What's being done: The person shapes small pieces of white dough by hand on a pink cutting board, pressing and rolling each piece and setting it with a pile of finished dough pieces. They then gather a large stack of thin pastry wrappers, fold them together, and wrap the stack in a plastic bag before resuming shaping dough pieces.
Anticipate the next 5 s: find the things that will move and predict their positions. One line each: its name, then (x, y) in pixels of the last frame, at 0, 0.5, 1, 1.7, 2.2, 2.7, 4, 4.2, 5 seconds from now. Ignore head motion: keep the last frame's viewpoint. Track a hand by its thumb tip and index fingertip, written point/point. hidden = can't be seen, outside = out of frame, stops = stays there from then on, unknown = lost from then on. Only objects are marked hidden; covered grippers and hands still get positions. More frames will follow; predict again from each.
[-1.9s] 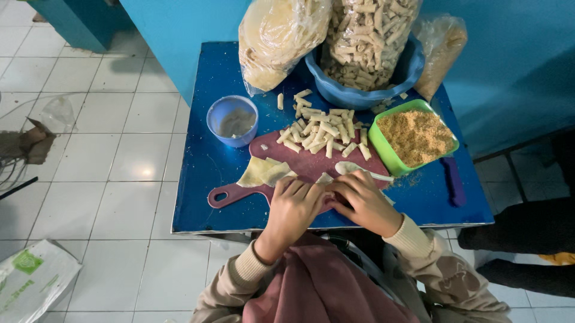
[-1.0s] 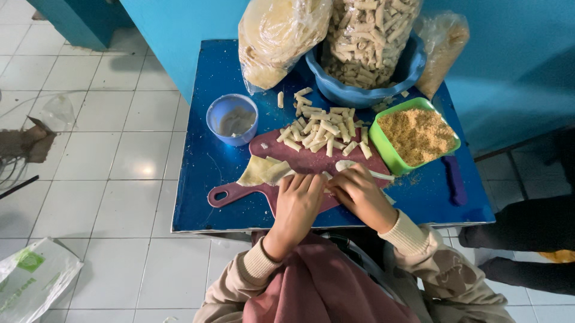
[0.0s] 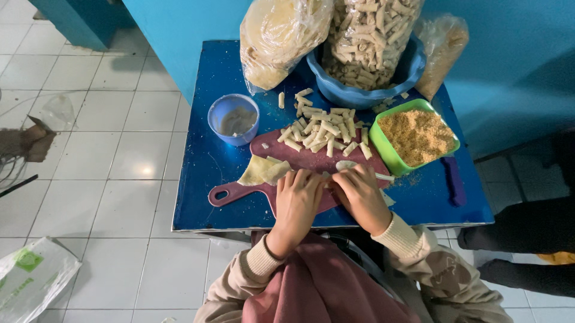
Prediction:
small white pastry wrapper: (327, 179) (325, 181) (325, 182) (319, 178) (323, 161) hidden hidden hidden hidden
small white pastry wrapper: hidden hidden hidden (288, 176) (290, 175) (305, 175) (319, 177) stops
white plastic spoon: (362, 171) (362, 171) (362, 171) (362, 171) (362, 171) (362, 171) (335, 164) (327, 167) (354, 169)
left hand: (322, 184)/(321, 177) (322, 189)/(320, 175) (318, 189)/(317, 179) (278, 174)/(279, 163) (283, 173)/(280, 162) (303, 171)/(298, 161) (305, 192)/(310, 178) stops
right hand: (337, 190)/(334, 178) (334, 192)/(329, 181) (336, 190)/(331, 178) (331, 187)/(323, 170) (330, 162)/(334, 154) (363, 147)/(359, 136) (344, 178)/(330, 165) (326, 178)/(327, 168) (366, 179)/(361, 173)

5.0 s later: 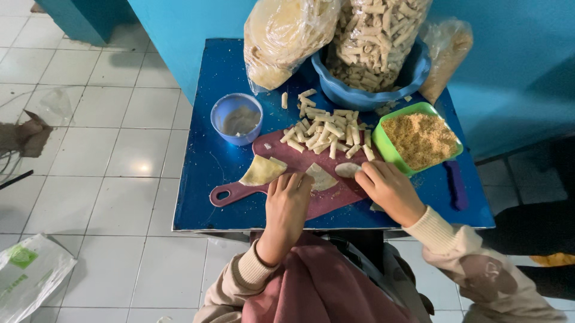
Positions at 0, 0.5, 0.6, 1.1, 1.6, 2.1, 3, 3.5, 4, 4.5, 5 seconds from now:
white plastic spoon: (358, 171) (371, 174) stops
pinch of orange-brown filling: hidden hidden hidden (406, 138) (382, 148) (311, 184) hidden hidden hidden hidden hidden
left hand: (306, 192)/(311, 181) (305, 192)/(309, 181) (305, 192)/(310, 181) (303, 186)/(300, 174) (302, 187)/(290, 176) (302, 187)/(294, 183) (313, 184)/(312, 179) (317, 185)/(314, 181) (314, 187)/(313, 176) (310, 192)/(310, 182) (307, 182)/(306, 177)
right hand: (366, 181)/(362, 174) (396, 152)/(395, 144) (405, 139)/(408, 126) (404, 138)/(405, 137) (376, 145)/(378, 145) (320, 187)/(317, 175) (333, 183)/(335, 175) (341, 181)/(338, 174) (320, 189)/(322, 173) (328, 193)/(318, 181) (317, 190)/(319, 175)

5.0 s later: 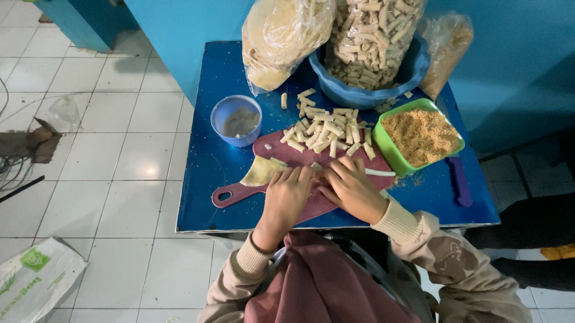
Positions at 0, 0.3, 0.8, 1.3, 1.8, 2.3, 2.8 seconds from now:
small white pastry wrapper: (317, 173) (316, 173) (318, 174) (315, 173) (314, 166) (309, 168) (307, 165)
left hand: (310, 181)/(309, 177) (315, 180)/(309, 175) (312, 171)/(308, 167) (313, 181)/(311, 165) (308, 181)/(311, 167) (294, 169)/(292, 162) (279, 178)/(270, 164)
right hand: (320, 190)/(322, 174) (324, 180)/(323, 173) (324, 178)/(324, 166) (327, 183)/(321, 171) (325, 174)/(322, 163) (321, 180)/(313, 160) (318, 171)/(311, 156)

